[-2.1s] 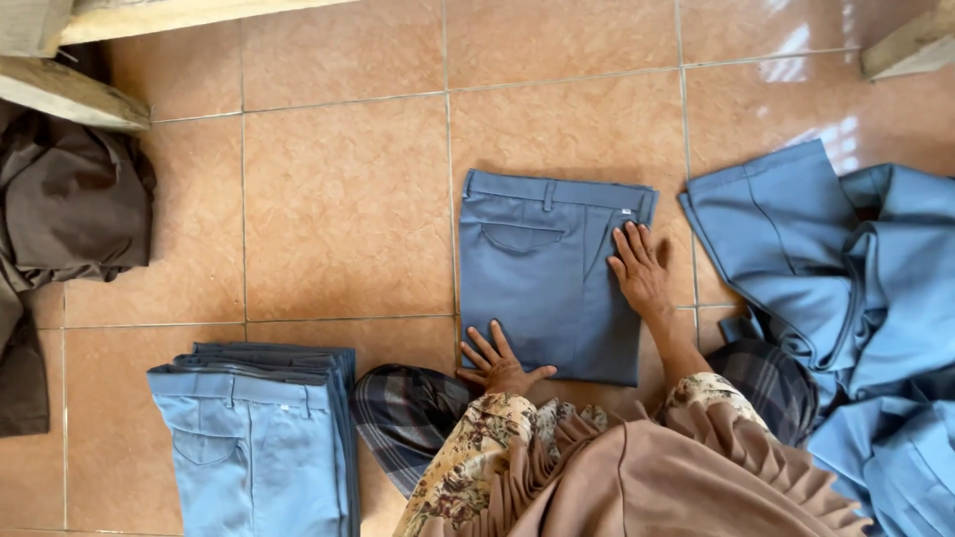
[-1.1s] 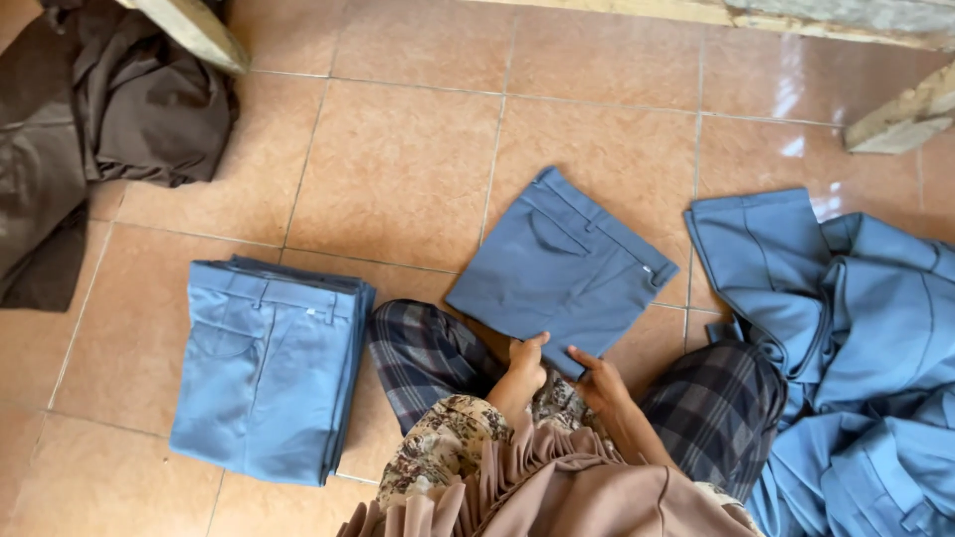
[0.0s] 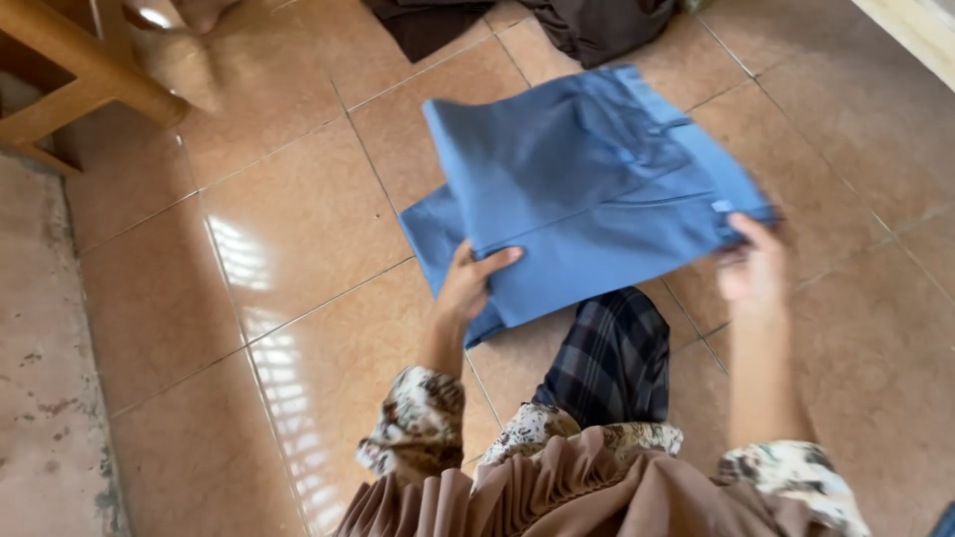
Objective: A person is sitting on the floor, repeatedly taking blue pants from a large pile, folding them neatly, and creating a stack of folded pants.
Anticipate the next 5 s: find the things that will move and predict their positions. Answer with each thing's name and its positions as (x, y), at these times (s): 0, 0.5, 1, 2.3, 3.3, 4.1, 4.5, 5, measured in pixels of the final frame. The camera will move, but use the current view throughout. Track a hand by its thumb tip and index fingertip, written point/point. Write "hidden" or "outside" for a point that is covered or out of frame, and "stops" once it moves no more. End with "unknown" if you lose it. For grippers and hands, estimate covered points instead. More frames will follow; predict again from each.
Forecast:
blue pants: (582, 191) (510, 233) (508, 234) (561, 214) stops
left hand: (521, 253)/(507, 227) (451, 299)/(429, 282) (450, 305)/(428, 290) (587, 245)/(574, 209) (877, 409)/(914, 379) outside outside outside
right hand: (729, 219)/(767, 196) (608, 255)/(631, 233) (601, 250)/(620, 229) (630, 259)/(649, 227) (894, 453)/(952, 460) outside outside outside

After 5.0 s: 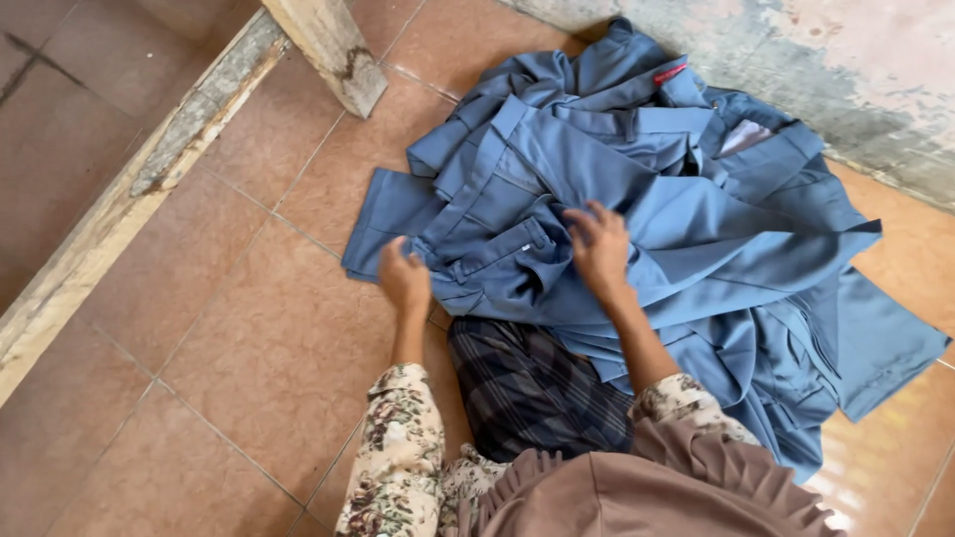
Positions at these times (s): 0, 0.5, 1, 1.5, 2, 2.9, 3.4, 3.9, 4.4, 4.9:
blue pants: (612, 231) (596, 228) (574, 249) (575, 302) (600, 307) (383, 229) (388, 342) (394, 338) (356, 373) (300, 454)
left hand: (415, 256)/(406, 239) (542, 251)/(523, 230) (447, 290)/(441, 273) (407, 383)/(396, 361) (445, 367)/(449, 364) (119, 386)/(127, 366) outside (307, 473)/(351, 459) outside/(262, 531) outside
right hand: (569, 229)/(562, 215) (568, 156)/(555, 156) (543, 149)/(523, 141) (473, 364)/(461, 357) (480, 392)/(478, 381) (421, 202)/(416, 196) (398, 421)/(402, 420) (381, 428)/(382, 427) (387, 430)/(390, 428) (372, 463)/(375, 454)

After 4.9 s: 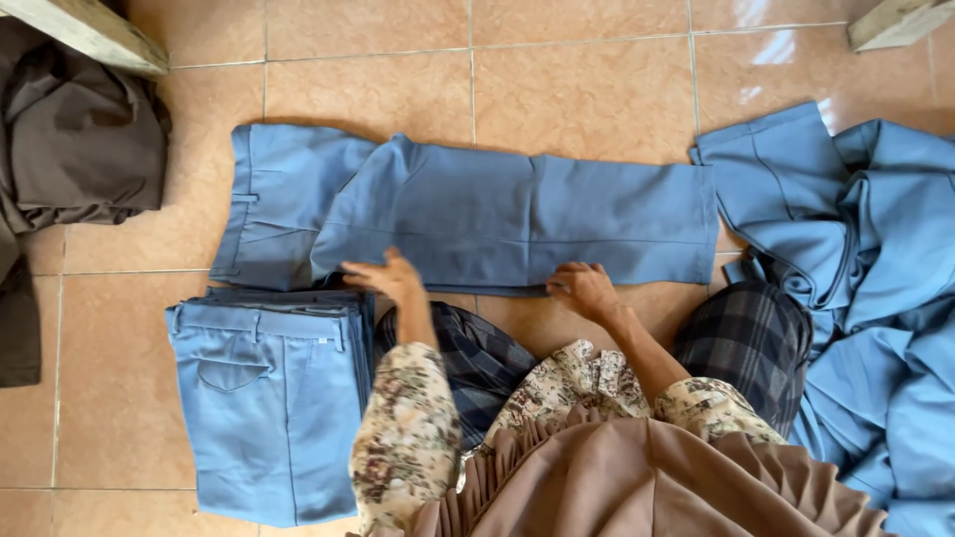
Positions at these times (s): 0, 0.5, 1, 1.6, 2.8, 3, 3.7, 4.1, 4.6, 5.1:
left hand: (402, 241)/(359, 246) (529, 290)/(535, 273) (508, 271)/(509, 265) (527, 300)/(532, 282) (522, 279)/(519, 277) (507, 273)/(506, 272) (514, 284)/(509, 268) (512, 284)/(507, 261) (611, 246)/(613, 219) (551, 221)/(538, 193)
right hand: (553, 285)/(554, 281) (681, 247)/(720, 235) (707, 182)/(722, 169) (693, 215)/(704, 209) (739, 233)/(753, 228) (720, 255)/(732, 249) (711, 232)/(726, 230) (718, 233)/(732, 232) (644, 230)/(644, 210) (707, 246)/(742, 231)

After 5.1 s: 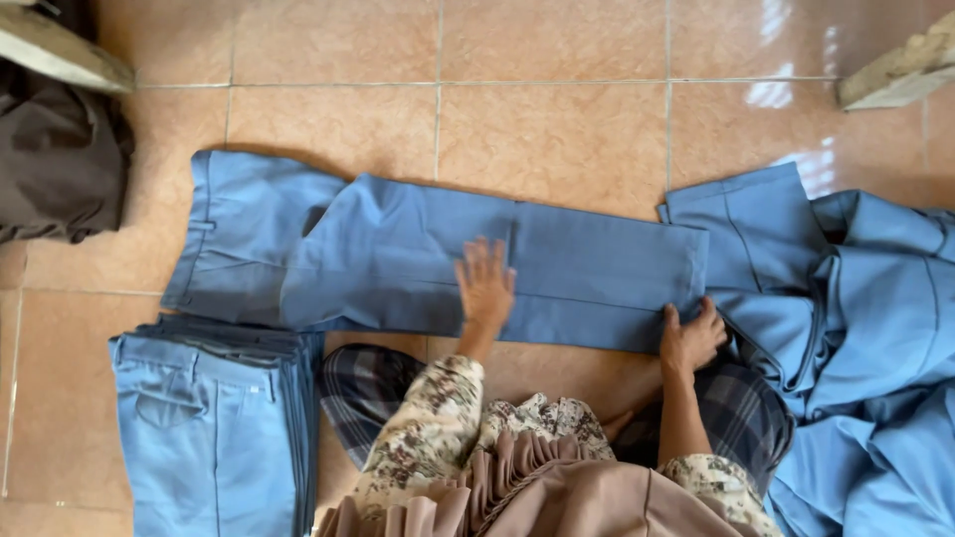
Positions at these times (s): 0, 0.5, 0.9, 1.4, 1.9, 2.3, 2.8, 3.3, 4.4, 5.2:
blue pants: (440, 261) (438, 259) (451, 275) (452, 280) (445, 276) (449, 270) (449, 270) (454, 279) (531, 299) (526, 285)
left hand: (508, 271)/(495, 242) (522, 298)/(508, 274) (573, 302)/(560, 282) (547, 281)/(561, 286) (479, 308)/(469, 292) (543, 314)/(548, 291) (515, 283)/(505, 255) (474, 284)/(467, 257) (534, 300)/(554, 296) (460, 321)/(419, 305)
right hand: (671, 306)/(707, 295) (665, 311)/(695, 304) (759, 314)/(753, 285) (571, 316)/(590, 280) (604, 314)/(613, 297) (567, 302)/(575, 279) (588, 285)/(607, 259) (650, 284)/(660, 274) (554, 299)/(582, 250) (532, 351)/(566, 311)

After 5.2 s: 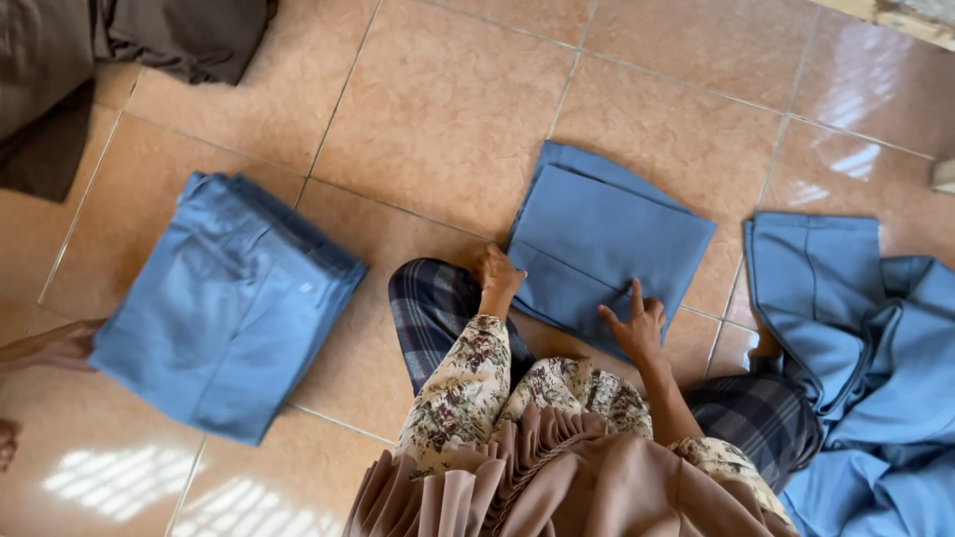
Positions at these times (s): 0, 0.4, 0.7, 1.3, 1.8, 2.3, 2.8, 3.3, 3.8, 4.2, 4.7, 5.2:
blue pants: (604, 251) (596, 259) (524, 254) (606, 230) (600, 235) (505, 237) (293, 271) (314, 278) (313, 248) stops
left hand: (524, 271)/(488, 246) (556, 280)/(521, 265) (550, 258)/(507, 232) (579, 301)/(566, 322) (582, 277)/(551, 266) (426, 262)/(422, 242) (268, 355)/(247, 349) (299, 377)/(270, 378) (311, 279)/(272, 264) (414, 229)/(383, 202) (580, 222)/(570, 185) (779, 342)/(799, 307)
right hand: (597, 310)/(635, 284) (596, 348)/(620, 299) (572, 334)/(573, 313) (611, 313)/(616, 304) (661, 275)/(656, 287) (588, 189)/(587, 177) (360, 221)/(377, 207) (388, 249)/(412, 219) (364, 260)/(361, 219) (473, 222)/(487, 182) (644, 245)/(680, 217) (802, 362)/(856, 361)

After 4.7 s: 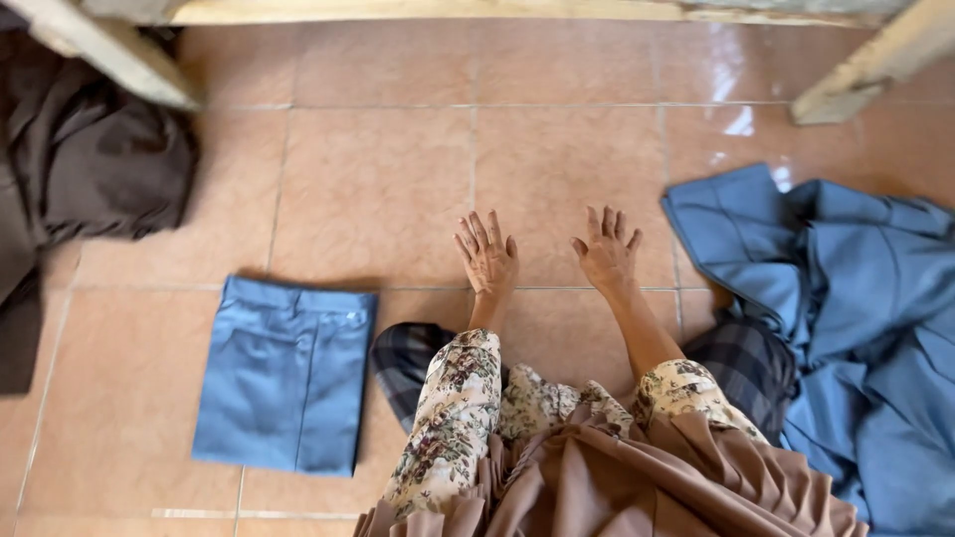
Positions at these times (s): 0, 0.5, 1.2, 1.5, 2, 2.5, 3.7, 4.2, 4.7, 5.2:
blue pants: hidden outside outside outside (937, 317) (867, 311) (835, 316) (813, 307) (770, 275) (675, 263)
left hand: (512, 239)/(491, 211) (711, 281)/(713, 246) (824, 350)/(814, 343) (818, 267)/(769, 247) (587, 253)/(588, 249) (695, 246)/(684, 234) (653, 217)/(655, 191) (615, 176)/(621, 155) (493, 98)/(507, 102) (418, 153)/(430, 148)
right hand: (572, 240)/(592, 207) (736, 290)/(777, 274) (921, 383)/(946, 372) (787, 309)/(798, 287) (824, 251)/(832, 237) (863, 242)/(845, 225) (724, 284)/(730, 268) (732, 359)/(755, 326) (739, 289)/(732, 290) (657, 275)/(664, 278)

